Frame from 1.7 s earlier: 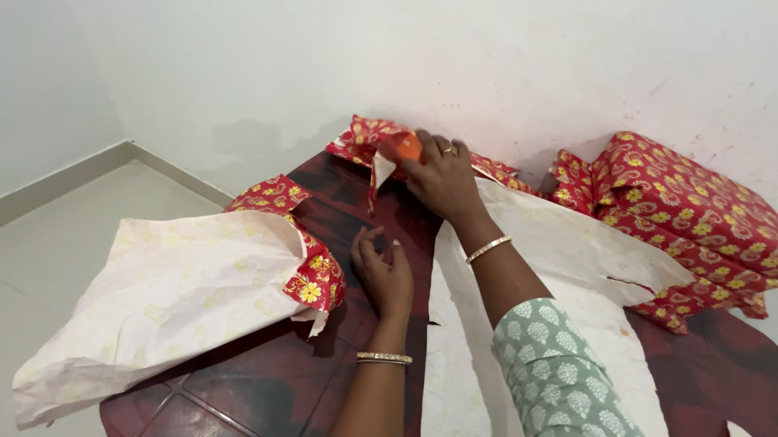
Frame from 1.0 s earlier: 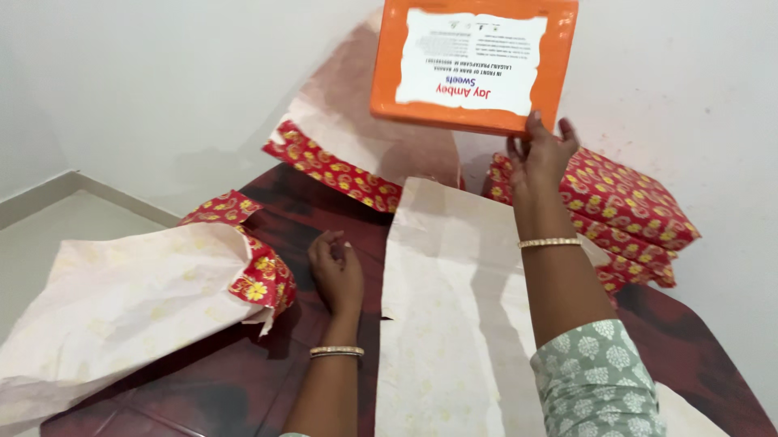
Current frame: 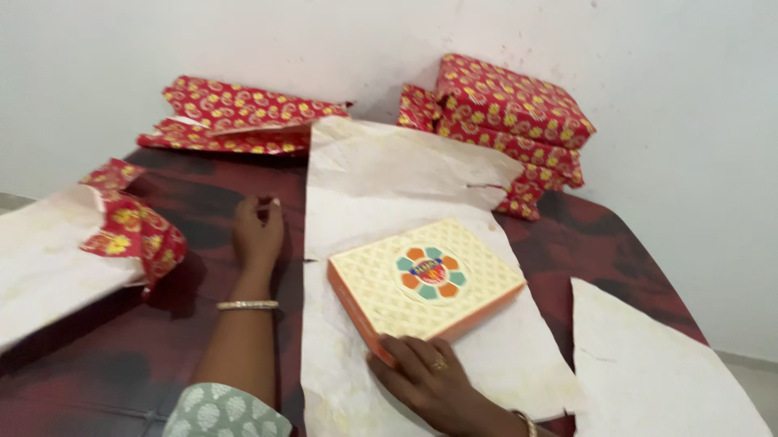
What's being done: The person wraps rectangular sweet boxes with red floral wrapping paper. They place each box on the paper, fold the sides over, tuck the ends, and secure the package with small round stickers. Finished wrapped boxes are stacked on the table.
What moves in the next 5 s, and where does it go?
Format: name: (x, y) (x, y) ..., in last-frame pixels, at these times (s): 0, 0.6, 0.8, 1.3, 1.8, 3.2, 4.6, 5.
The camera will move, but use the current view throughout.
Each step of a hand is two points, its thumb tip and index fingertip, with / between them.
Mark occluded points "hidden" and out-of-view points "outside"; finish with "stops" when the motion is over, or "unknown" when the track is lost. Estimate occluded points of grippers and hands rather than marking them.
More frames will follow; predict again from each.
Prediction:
orange and cream sweet box: (425, 285) (413, 287) (411, 287) (407, 283) (430, 288) (422, 287) stops
red floral wrapping sheet with white back: (407, 231) (407, 231) (407, 231) (407, 231) (407, 231) (420, 261) (393, 236) (388, 225)
left hand: (276, 198)/(270, 198) (354, 279)/(352, 227) (344, 301)/(349, 219) (327, 323)/(350, 229) (347, 294)/(371, 243) (394, 427)/(387, 412) (452, 383)/(468, 364) (455, 370)/(460, 357)
right hand: (399, 380)/(376, 359) (477, 337)/(480, 257) (478, 322)/(484, 261) (473, 301)/(486, 262) (495, 339)/(516, 306) (530, 404)/(505, 374) (514, 296)/(507, 283) (485, 227)/(487, 230)

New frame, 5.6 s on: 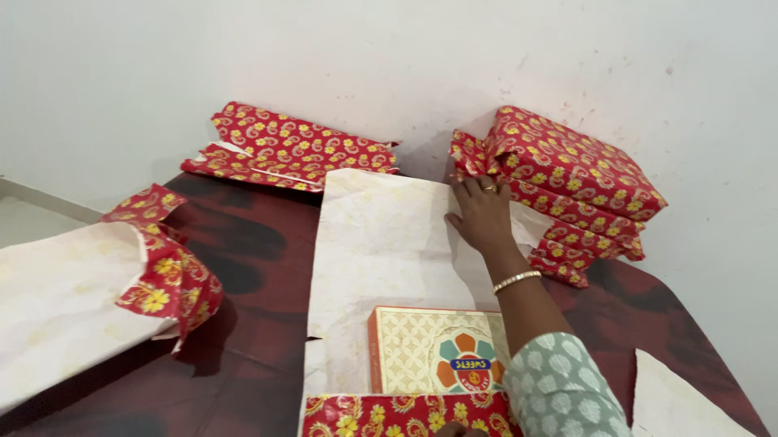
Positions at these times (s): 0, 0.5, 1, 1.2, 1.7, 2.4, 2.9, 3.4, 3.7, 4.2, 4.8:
red floral wrapping sheet with white back: (419, 291) (425, 303) (437, 356) (434, 357) (439, 372) (434, 365) (420, 359) (415, 346) (415, 336) (424, 320) (441, 284)
left hand: outside outside/(485, 435) outside/(470, 426) outside/(466, 427) outside/(482, 390) (399, 421)/(421, 383) outside/(428, 376) (387, 406)/(418, 364) (387, 391)/(416, 348) (395, 357)/(411, 326) (383, 352)/(349, 280)
right hand: (448, 217)/(454, 176) (468, 228)/(481, 224) (514, 423)/(506, 404) outside/(498, 430) outside (401, 375)/(405, 313) (481, 362)/(496, 314) (503, 426)/(490, 343) (499, 407)/(496, 350) (541, 368)/(516, 349) (509, 344)/(502, 316)

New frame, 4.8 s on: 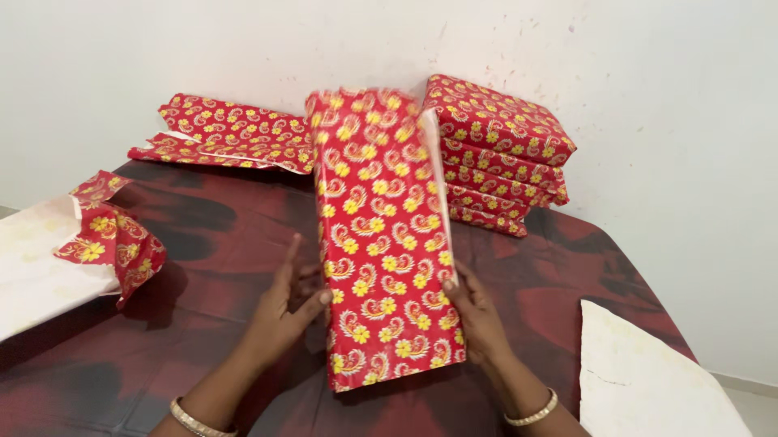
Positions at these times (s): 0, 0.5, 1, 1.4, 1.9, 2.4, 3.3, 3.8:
red floral wrapping sheet with white back: (383, 237) (368, 266) (364, 270) (365, 262) stops
left hand: (327, 296)/(295, 239) (345, 323)/(314, 256) (338, 315)/(306, 254) (408, 372)/(420, 325) (417, 399)/(425, 342) (419, 398)/(423, 358) (317, 361)/(327, 353) (327, 363)/(334, 354)
right hand: (448, 283)/(445, 263) (429, 289)/(425, 274) (417, 298)/(419, 271) (424, 302)/(422, 275) (441, 334)/(426, 278) (419, 336)/(419, 269) (415, 338)/(416, 272) (413, 339)/(421, 267)

